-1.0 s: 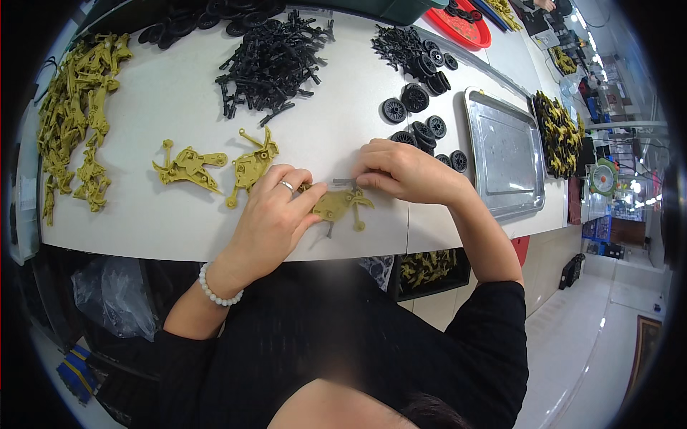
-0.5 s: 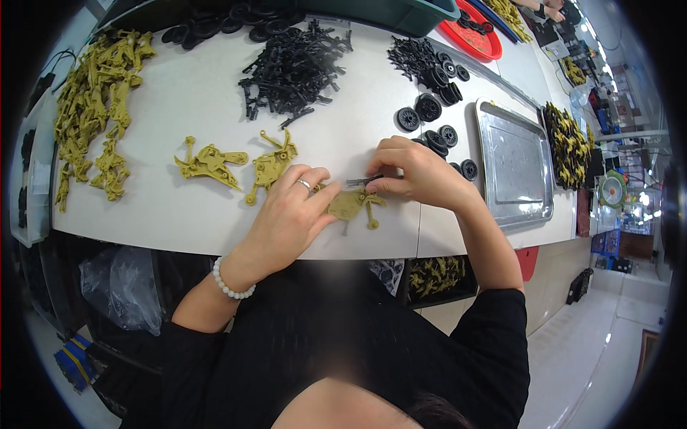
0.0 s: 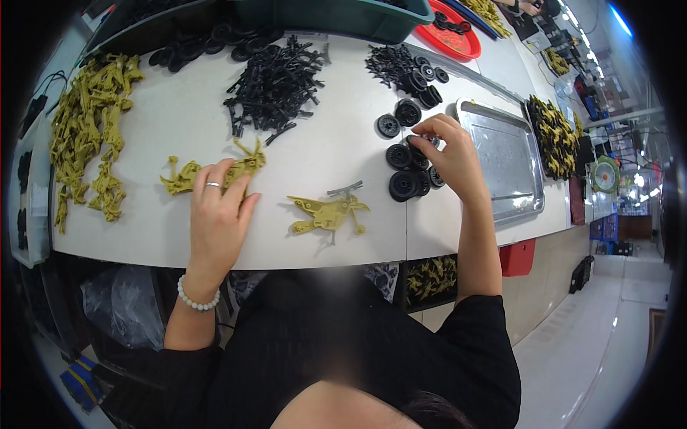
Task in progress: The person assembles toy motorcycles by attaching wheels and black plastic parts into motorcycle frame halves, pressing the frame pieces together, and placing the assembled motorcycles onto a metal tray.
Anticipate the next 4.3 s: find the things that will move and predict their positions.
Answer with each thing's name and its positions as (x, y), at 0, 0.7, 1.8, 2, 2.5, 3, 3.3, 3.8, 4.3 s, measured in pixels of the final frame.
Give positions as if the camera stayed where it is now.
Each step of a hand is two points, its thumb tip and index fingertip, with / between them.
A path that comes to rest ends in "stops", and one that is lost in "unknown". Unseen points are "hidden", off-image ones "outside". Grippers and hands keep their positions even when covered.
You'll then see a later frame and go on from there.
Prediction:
yellow motorcycle frame half (cover): (244, 166) (238, 169) (236, 173) (236, 173) (236, 173) (236, 173) (229, 169) (344, 202) (342, 204)
black spoked toy wheel: (388, 127) (389, 129) (378, 201) (372, 232) (361, 230) (363, 221) (364, 223) (364, 223) (368, 217)
black spoked toy wheel: hidden hidden (152, 66) (208, 118) (300, 221) (302, 217) stops
left hand: (253, 198)/(244, 176) (230, 175)/(218, 155) (160, 71)/(151, 63) (211, 138)/(209, 108) (299, 238)/(302, 210) (278, 222)/(263, 188) (225, 193)/(218, 171) (321, 223)/(327, 193) (314, 217)/(321, 189)
right hand: (414, 141)/(417, 134) (388, 139)/(392, 118) (379, 212)/(371, 177) (373, 246)/(365, 214) (365, 243)/(357, 216) (374, 233)/(371, 204) (376, 229)/(374, 201) (359, 215)/(361, 174) (354, 216)/(364, 182)

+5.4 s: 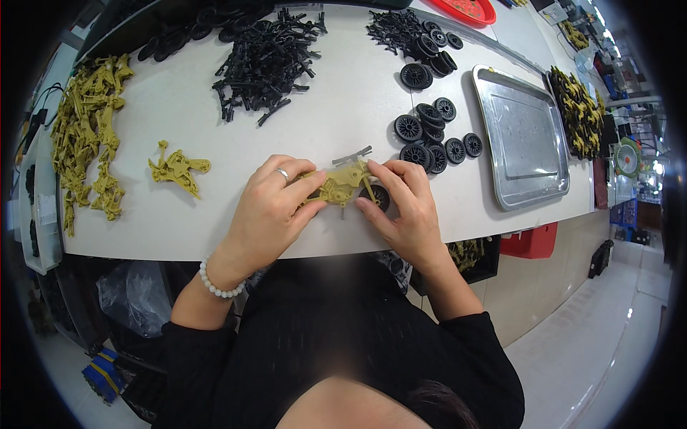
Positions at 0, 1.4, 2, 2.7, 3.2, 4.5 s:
yellow motorcycle frame half (base): (340, 191) (339, 207) (341, 216) (336, 188) (349, 199) (346, 179)
yellow motorcycle frame half (cover): (341, 182) (339, 213) (341, 221) (337, 191) (349, 205) (349, 186)
black toy handlebar: (352, 156) (364, 190) (376, 202) (338, 146) (343, 184) (314, 171)
black spoked toy wheel: (375, 198) (385, 210) (384, 202) (384, 191) (392, 198) (383, 173)
black spoked toy wheel: hidden (299, 220) (299, 225) (307, 224) hidden (345, 221)
left hand: (319, 204)/(322, 175) (331, 231)/(323, 193) (334, 230)/(336, 204) (319, 198)/(325, 184) (351, 220)/(348, 207) (341, 200)/(343, 177)
right hand: (363, 200)/(372, 162) (361, 217)/(371, 191) (367, 213)/(363, 196) (379, 170)/(356, 164) (362, 206)/(358, 183) (356, 208)/(359, 187)

